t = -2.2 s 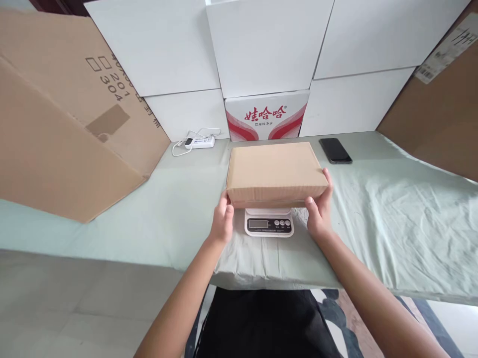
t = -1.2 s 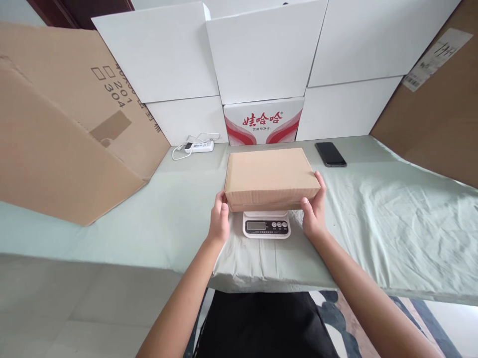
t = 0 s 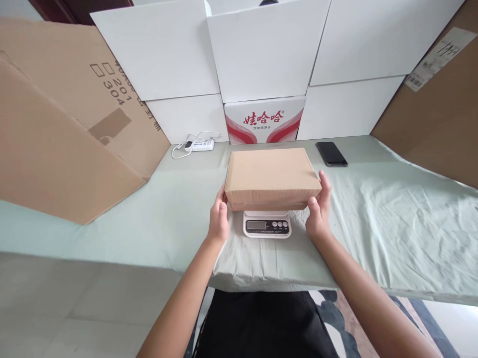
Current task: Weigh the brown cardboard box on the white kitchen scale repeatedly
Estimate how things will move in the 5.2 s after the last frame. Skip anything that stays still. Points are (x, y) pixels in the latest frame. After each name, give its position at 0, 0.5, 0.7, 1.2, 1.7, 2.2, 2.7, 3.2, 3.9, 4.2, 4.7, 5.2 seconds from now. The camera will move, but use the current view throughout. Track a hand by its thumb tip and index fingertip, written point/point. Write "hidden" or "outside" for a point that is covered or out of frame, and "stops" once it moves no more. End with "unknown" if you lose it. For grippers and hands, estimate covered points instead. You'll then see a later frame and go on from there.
small brown cardboard box: (271, 179) (272, 178) (272, 179) (273, 148) (264, 154) (264, 156) (264, 155) (264, 155) (264, 155) (264, 155) (275, 172) (274, 180)
left hand: (221, 200)/(231, 184) (219, 199)/(231, 186) (219, 198)/(234, 188) (217, 165)/(233, 159) (227, 158)/(239, 160) (229, 159)/(239, 159) (229, 160)/(238, 159) (229, 160)/(237, 159) (229, 161)/(237, 160) (231, 161)/(237, 160) (227, 199)/(238, 182) (229, 207)/(237, 188)
right hand: (307, 199)/(316, 172) (307, 199)/(314, 172) (307, 198)/(314, 172) (310, 166)/(318, 139) (288, 162)/(294, 145) (287, 161)/(293, 146) (285, 159)/(292, 145) (285, 159)/(292, 145) (287, 160)/(290, 147) (284, 161)/(290, 146) (302, 194)/(321, 163) (300, 199)/(317, 172)

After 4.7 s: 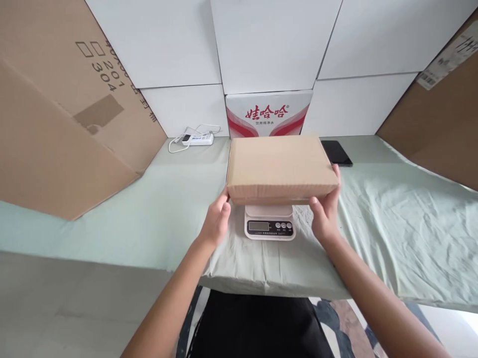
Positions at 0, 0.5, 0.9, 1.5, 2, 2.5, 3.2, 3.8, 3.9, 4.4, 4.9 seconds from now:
small brown cardboard box: (279, 170) (278, 178) (277, 178) (276, 178) (276, 178) (276, 178) (268, 144) (269, 154) stops
left hand: (228, 198)/(239, 180) (230, 207)/(238, 185) (228, 207)/(233, 184) (216, 205)/(221, 183) (221, 204)/(228, 185) (225, 204)/(233, 186) (228, 154)/(236, 158) (229, 156)/(238, 158) (224, 156)/(234, 157) (219, 156)/(229, 156) (229, 157)/(239, 156)
right hand: (310, 195)/(331, 161) (307, 200)/(326, 171) (308, 200)/(326, 171) (335, 195)/(338, 172) (333, 193)/(328, 174) (332, 194)/(324, 175) (294, 153)/(309, 132) (296, 158)/(304, 142) (301, 157)/(309, 143) (304, 159)/(307, 147) (301, 158)/(301, 148)

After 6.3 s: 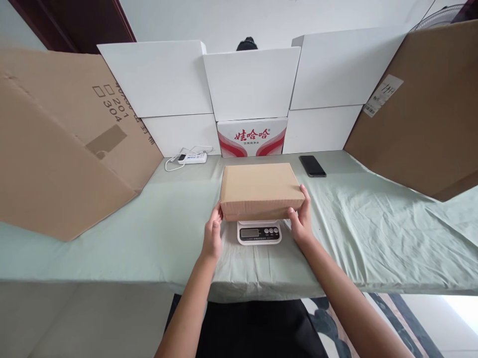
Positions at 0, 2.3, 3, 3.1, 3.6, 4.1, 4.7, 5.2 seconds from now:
small brown cardboard box: (261, 191) (254, 170) (254, 170) (254, 170) (254, 170) (255, 168) (263, 186) (263, 189)
left hand: (214, 219)/(224, 199) (200, 174)/(206, 171) (213, 175)/(221, 172) (217, 174)/(226, 171) (220, 174)/(229, 172) (222, 175)/(229, 172) (214, 213)/(225, 195) (216, 211)/(224, 196)
right hand: (286, 209)/(297, 187) (297, 171)/(308, 160) (288, 171)/(288, 164) (282, 173)/(283, 164) (271, 180)/(274, 165) (269, 180)/(284, 160) (284, 211)/(302, 181) (287, 208)/(298, 183)

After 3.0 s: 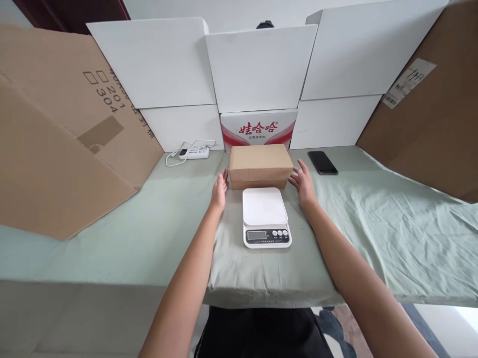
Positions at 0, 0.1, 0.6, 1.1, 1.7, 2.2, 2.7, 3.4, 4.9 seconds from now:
small brown cardboard box: (260, 166) (260, 166) (260, 167) (261, 165) (272, 184) (272, 188) (271, 187) (269, 162) (263, 165)
left hand: (217, 171)/(225, 167) (221, 170)/(229, 167) (224, 170)/(233, 169) (226, 172)/(234, 168) (218, 215)/(229, 194) (221, 212)/(229, 194) (220, 213)/(226, 194) (222, 176)/(229, 169) (227, 171)/(232, 167)
right hand: (297, 168)/(297, 160) (291, 170)/(291, 160) (279, 178)/(282, 161) (277, 178)/(293, 155) (296, 213)/(316, 180) (298, 209)/(311, 182) (313, 203)/(319, 177) (305, 175)/(306, 154) (286, 173)/(289, 158)

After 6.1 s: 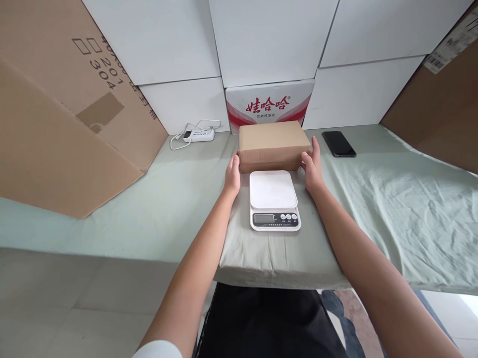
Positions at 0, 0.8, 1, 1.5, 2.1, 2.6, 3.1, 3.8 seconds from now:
small brown cardboard box: (273, 146) (272, 146) (275, 146) (287, 147) (284, 169) stops
left hand: (234, 152)/(240, 149) (236, 152)/(244, 150) (240, 153)/(248, 149) (238, 183)/(246, 161) (240, 200)/(242, 176) (231, 194)/(233, 172) (223, 184)/(223, 173) (226, 184)/(225, 173)

